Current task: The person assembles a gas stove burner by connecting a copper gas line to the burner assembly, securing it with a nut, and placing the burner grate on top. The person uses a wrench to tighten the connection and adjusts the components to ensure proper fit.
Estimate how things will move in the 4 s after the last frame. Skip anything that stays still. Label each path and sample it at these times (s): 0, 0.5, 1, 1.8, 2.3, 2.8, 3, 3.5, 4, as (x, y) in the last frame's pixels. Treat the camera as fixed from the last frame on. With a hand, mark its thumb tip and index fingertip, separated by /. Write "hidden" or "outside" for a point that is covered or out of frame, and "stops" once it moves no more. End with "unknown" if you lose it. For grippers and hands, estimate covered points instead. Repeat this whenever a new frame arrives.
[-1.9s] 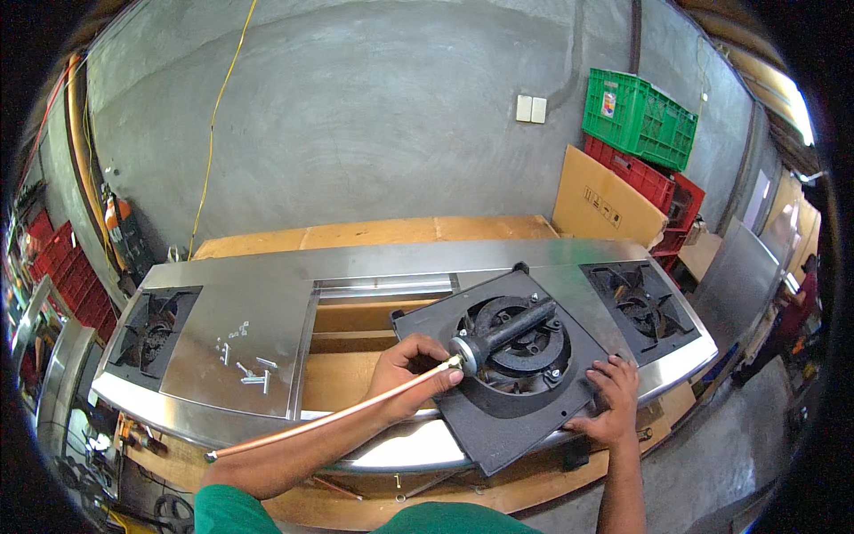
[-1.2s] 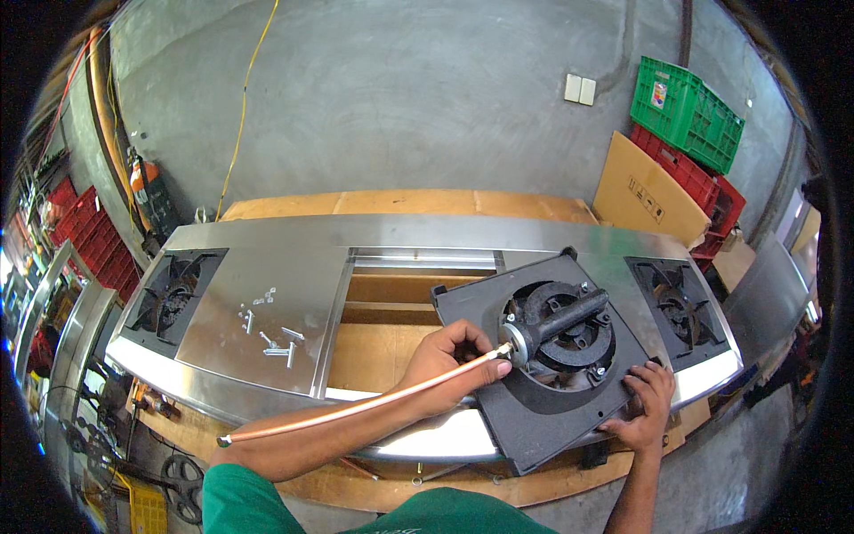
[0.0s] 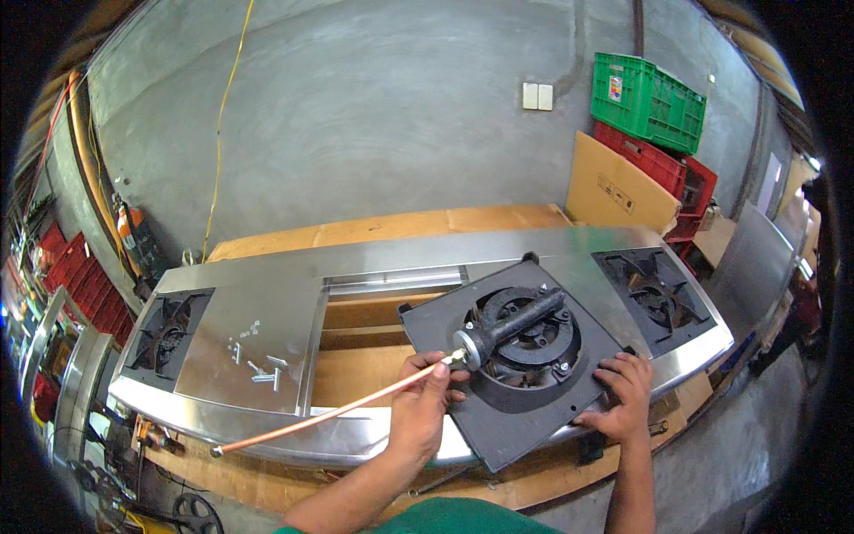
black square burner assembly: (514, 358) (525, 366) (541, 363) (552, 374) stops
copper gas line: (340, 411) (394, 469) (438, 454) (634, 424) (708, 434) (706, 429) (706, 429) (704, 427) (699, 452)
left hand: (440, 366)/(442, 356) (480, 410)/(472, 390) (490, 339)/(554, 333) (578, 376)/(585, 334) (605, 385)/(598, 339) (607, 384)/(604, 335) (609, 383)/(603, 335) (606, 384)/(599, 335) (607, 385)/(610, 326)
right hand: (573, 424)/(601, 375) (518, 387)/(539, 332) (574, 402)/(582, 365) (644, 464)/(637, 423) (638, 389)/(647, 386) (645, 388)/(648, 380) (644, 391)/(650, 384) (633, 386)/(649, 391) (633, 388)/(649, 398)

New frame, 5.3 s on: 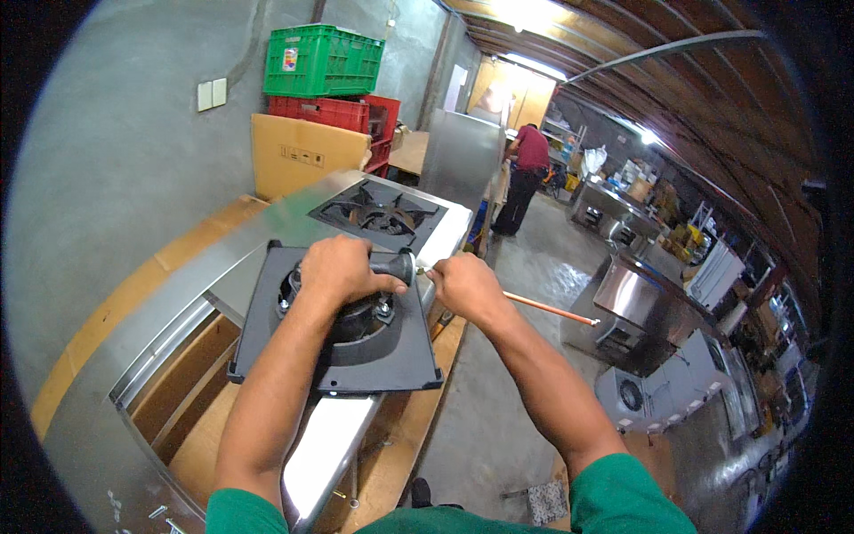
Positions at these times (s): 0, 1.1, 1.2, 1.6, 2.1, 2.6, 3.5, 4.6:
copper gas line: (518, 299) (517, 295) (516, 298) (524, 316) (561, 362) (516, 322) (433, 252) (485, 312)
left hand: (401, 292)/(361, 263) (404, 289)/(362, 262) (404, 291)/(362, 265) (405, 284)/(359, 263) (408, 283)/(360, 258) (407, 278)/(366, 263) (369, 281)/(351, 264) (370, 293)/(361, 274)
right hand: (428, 276)/(440, 280) (434, 272)/(447, 272) (437, 272)/(447, 273) (443, 268)/(446, 266) (438, 259)/(441, 256) (444, 263)/(448, 255) (449, 256)/(458, 253) (439, 261)/(451, 272)

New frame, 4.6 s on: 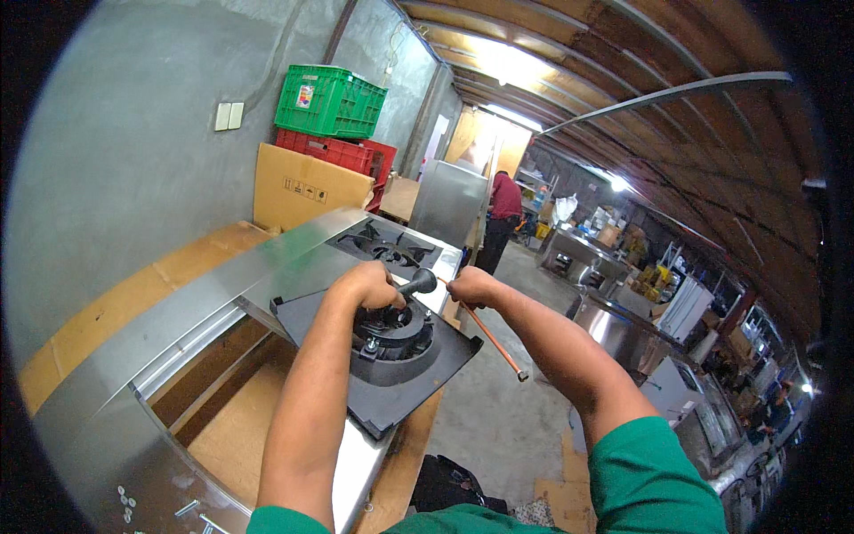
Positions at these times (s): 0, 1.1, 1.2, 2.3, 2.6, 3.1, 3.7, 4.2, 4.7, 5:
black square burner assembly: (384, 347) (371, 348) (371, 349) (366, 344) (371, 337) (369, 343) (381, 341) (421, 325) (421, 307) (424, 300)
copper gas line: (486, 331) (453, 344) (453, 345) (409, 342) (422, 343) (422, 349) (419, 339) (427, 334) (436, 318) (442, 310)
left hand: (399, 308)/(387, 295) (385, 314)/(371, 310) (385, 313)/(372, 309) (388, 308)/(375, 303) (387, 309)/(376, 303) (390, 309)/(378, 305) (383, 308)/(370, 301) (423, 296)/(394, 282) (436, 298)/(384, 289) (458, 319)/(393, 278)
right hand: (449, 288)/(457, 298) (428, 277)/(433, 284) (428, 276)/(432, 284) (425, 275)/(425, 279) (428, 274)/(423, 277) (425, 275)/(415, 274) (454, 296)/(446, 299) (412, 409)/(400, 402) (392, 449)/(380, 447) (394, 449)/(386, 449)

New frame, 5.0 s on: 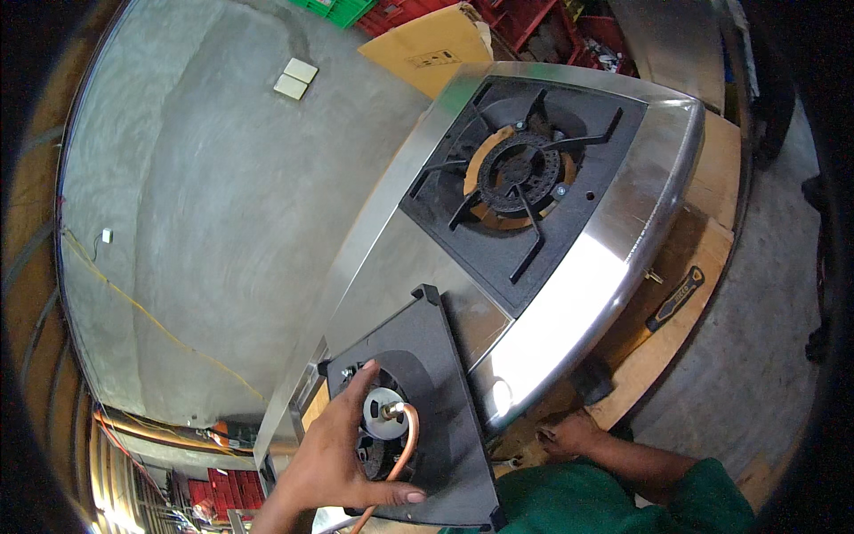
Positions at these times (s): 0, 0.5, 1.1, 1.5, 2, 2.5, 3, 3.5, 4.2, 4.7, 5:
black square burner assembly: (407, 421) (382, 436) (387, 445) (363, 441) (369, 436) (370, 432) (366, 440) (368, 432) (384, 432) (373, 450) (365, 453)
copper gas line: (398, 467) (407, 471) (418, 483) (426, 454) (445, 424) (445, 404) (437, 394) (432, 393) (424, 393) (394, 475) (394, 481)
left hand: (423, 490)/(369, 370) (424, 482)/(370, 381) (437, 451)/(394, 374) (427, 478)/(397, 447) (451, 468)/(444, 423) (465, 475)/(434, 439) (475, 466)/(427, 420) (467, 458)/(418, 414) (466, 451)/(423, 404) (386, 523)/(360, 476) outside/(358, 496)
right hand: (539, 441)/(540, 431) (547, 448)/(544, 435) (444, 450)/(419, 340) (427, 457)/(393, 340) (434, 459)/(395, 351) (433, 447)/(392, 345) (407, 419)/(386, 355) (398, 426)/(390, 380) (396, 425)/(394, 383) (439, 422)/(432, 371) (448, 415)/(443, 375)

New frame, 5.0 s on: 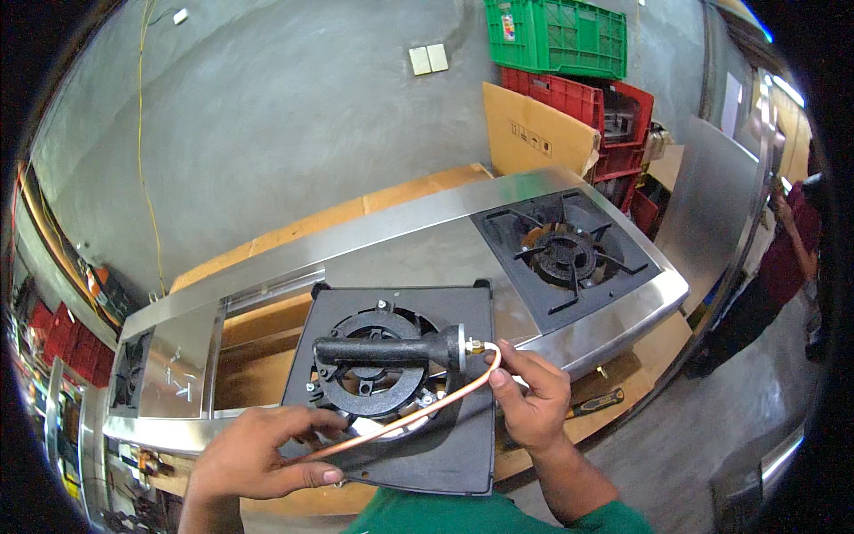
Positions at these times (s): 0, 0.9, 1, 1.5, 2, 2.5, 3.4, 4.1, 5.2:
black square burner assembly: (390, 380) (370, 382) (370, 386) (398, 380) (391, 374) (204, 267) (169, 270) (144, 276) (223, 319)
copper gas line: (407, 419) (403, 426) (405, 427) (436, 413) (431, 403) (293, 426) (208, 404) (173, 395) (220, 355)
left hand: (344, 478)/(338, 427) (315, 481)/(306, 431) (310, 484)/(302, 432) (265, 419)/(261, 398) (320, 335)/(321, 338) (132, 262)/(139, 243) (172, 246)/(181, 222) (166, 236)/(189, 205) (186, 262)/(200, 255)
right hand: (489, 374)/(495, 343) (511, 307)/(494, 307) (514, 301)/(495, 306) (503, 323)/(500, 292) (505, 346)/(508, 290) (468, 239)/(492, 175) (114, 336)/(120, 263) (184, 335)/(195, 327) (297, 340)/(305, 337)

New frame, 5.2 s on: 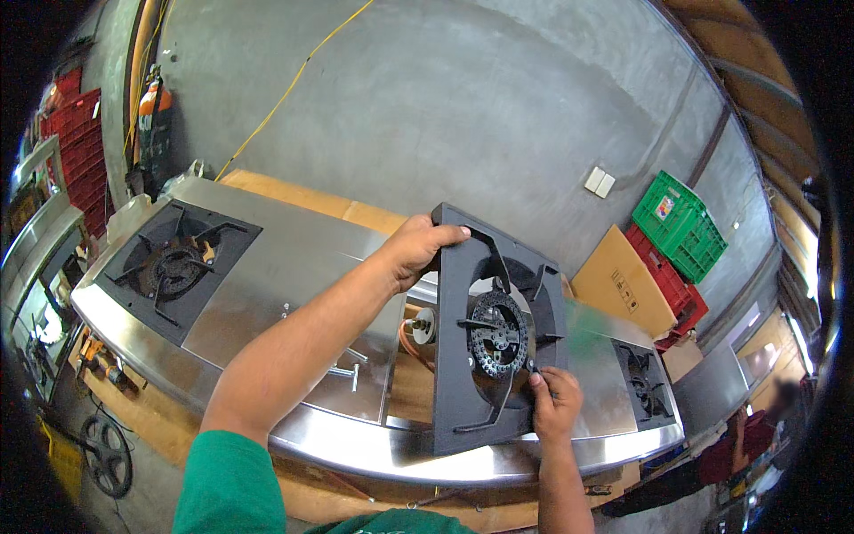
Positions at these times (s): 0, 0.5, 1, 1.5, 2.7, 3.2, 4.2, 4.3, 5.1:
black square burner assembly: (496, 331) (494, 356) (477, 370) (476, 372) (470, 368) stops
copper gas line: (408, 347) (414, 366) (400, 381) hidden hidden hidden hidden hidden hidden
black square burner assembly: (645, 384) (645, 384) (645, 384) (645, 384) (645, 384) (645, 384) (633, 388) (630, 387) (705, 365)
left hand: (467, 235)/(468, 236) (450, 286)/(445, 292) (431, 303)/(418, 283) (428, 307)/(425, 287) (455, 313)/(439, 285) (424, 305)/(413, 299) (623, 384)/(613, 368) (619, 383)/(610, 369) (693, 378)/(698, 372)
right hand: (534, 380)/(537, 379) (535, 390)/(539, 391) (521, 397)/(526, 396) (519, 398)/(525, 398) (504, 423)/(533, 385) (492, 431)/(511, 392) (640, 401)/(642, 401) (640, 399)/(640, 402) (695, 404)/(699, 402)

